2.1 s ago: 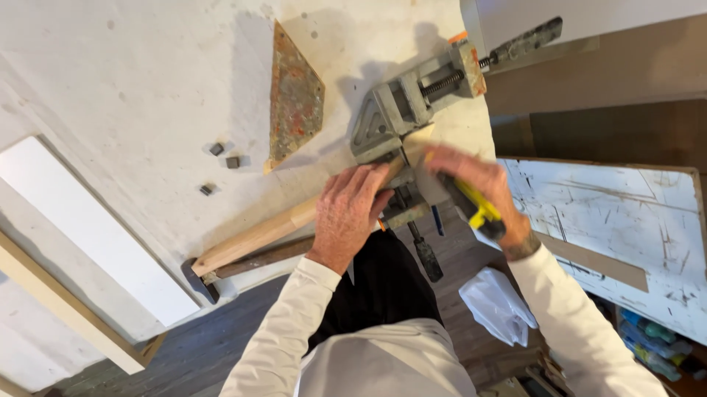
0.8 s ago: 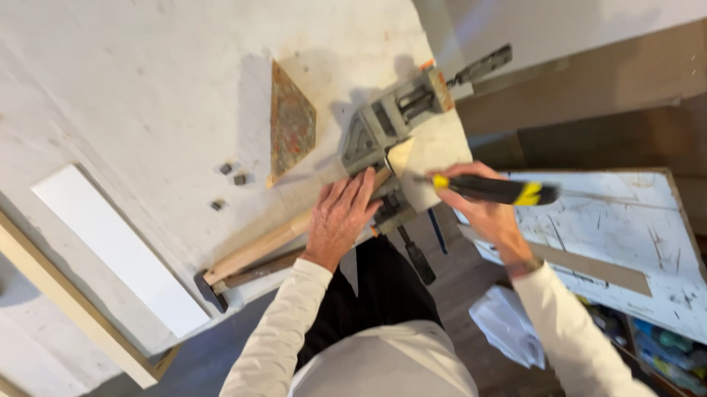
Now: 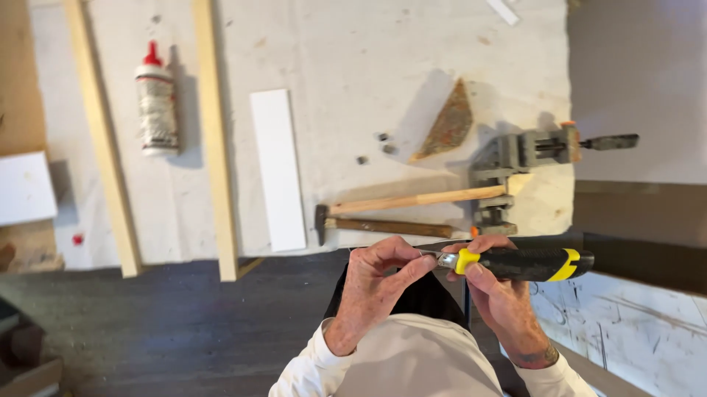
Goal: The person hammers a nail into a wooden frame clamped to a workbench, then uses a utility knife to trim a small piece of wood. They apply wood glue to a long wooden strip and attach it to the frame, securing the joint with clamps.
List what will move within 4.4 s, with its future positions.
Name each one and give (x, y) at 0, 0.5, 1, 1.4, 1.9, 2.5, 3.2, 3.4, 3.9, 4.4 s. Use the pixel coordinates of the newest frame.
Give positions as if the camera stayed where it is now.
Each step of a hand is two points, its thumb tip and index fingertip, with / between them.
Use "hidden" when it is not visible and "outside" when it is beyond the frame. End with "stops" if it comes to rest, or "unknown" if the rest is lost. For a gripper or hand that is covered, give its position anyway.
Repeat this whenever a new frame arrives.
yellow and black utility knife: (508, 264) (440, 257) (437, 250) (388, 278) (414, 240) (429, 248) (274, 257) (157, 266) (106, 236) (108, 239)
L-shaped grooved wooden strip: (213, 127) (213, 127) (213, 127) (213, 127) (213, 127) (213, 127) (213, 127) (213, 127) (213, 127) (203, 80)
left hand: (429, 257)/(422, 268) (215, 312)/(232, 340) (237, 392)/outside (293, 367)/(290, 344) (202, 339)/(210, 356) (218, 283)/(225, 296) (195, 343)/(215, 357) (189, 363)/(203, 372) (154, 313)/(158, 301) (238, 191)/(198, 172)
right hand: (469, 265)/(473, 250) (400, 279)/(397, 263) (404, 276)/(386, 266) (359, 313)/(343, 300) (374, 256)/(370, 251) (416, 263)/(419, 231) (274, 261)/(235, 258) (146, 269)/(112, 285) (100, 239)/(69, 252) (167, 101)/(140, 102)

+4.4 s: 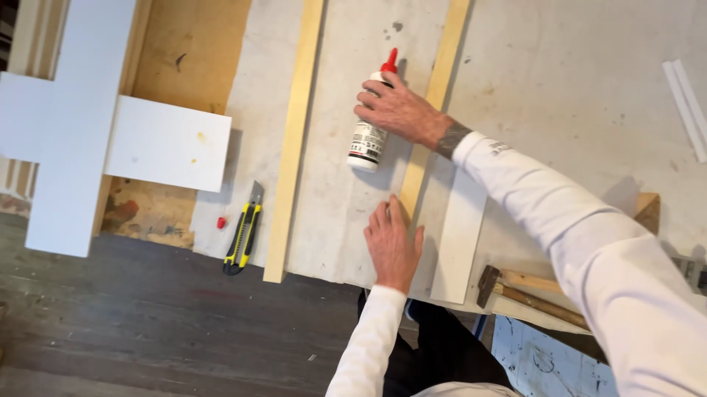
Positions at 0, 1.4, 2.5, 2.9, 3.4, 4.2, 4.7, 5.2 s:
white glue bottle with red nozzle: (373, 119) (687, 235) (633, 167) (519, 108) (473, 113) (464, 118) stops
L-shaped grooved wooden strip: (433, 110) (325, 275) (344, 314) (344, 318) stops
left hand: (422, 230)/(391, 198) (268, 356)/(267, 346) (329, 366)/(310, 382) (333, 366)/(313, 382) stops
right hand: (383, 115)/(362, 107) (638, 242)/(680, 225) (575, 165)/(604, 149) (511, 119)/(499, 107) (466, 117)/(460, 104) stops

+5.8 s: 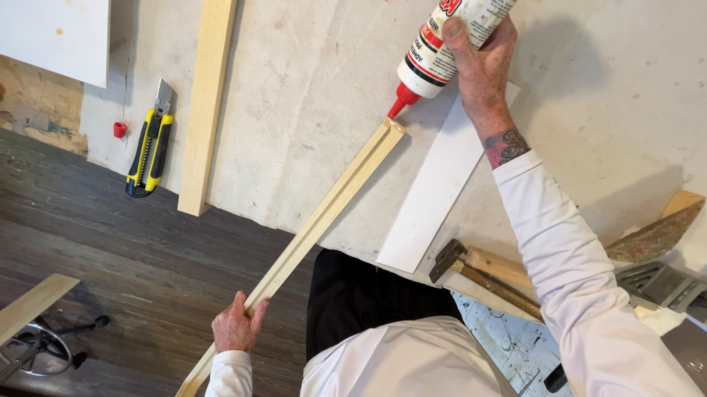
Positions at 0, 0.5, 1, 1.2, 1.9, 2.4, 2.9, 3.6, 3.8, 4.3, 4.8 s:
white glue bottle with red nozzle: (455, 31) (462, 23) (473, 11) stops

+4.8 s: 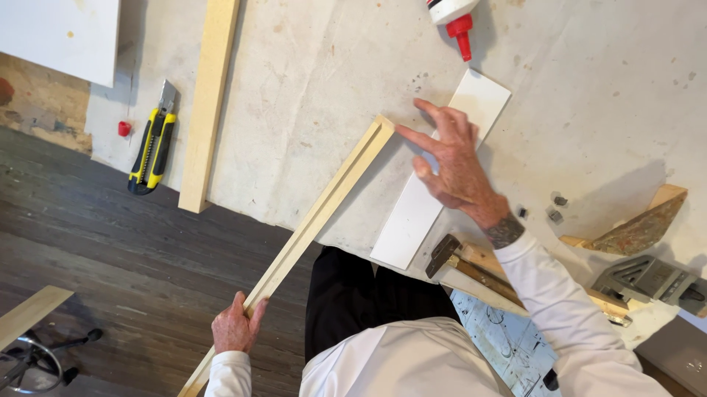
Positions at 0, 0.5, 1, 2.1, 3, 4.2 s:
white glue bottle with red nozzle: (451, 8) (451, 8) (451, 8) (451, 8) (451, 8) outside
L-shaped grooved wooden strip: (285, 259) (286, 259) (285, 261) (289, 260) (288, 256) outside
left hand: (266, 302)/(244, 313) (266, 302)/(245, 313) (266, 303)/(244, 314) (269, 302)/(247, 312) (268, 301)/(247, 310) outside
right hand: (412, 157)/(394, 127) (383, 162)/(372, 114) (386, 143)/(374, 108) (400, 149)/(383, 112) (441, 129)/(439, 92) outside

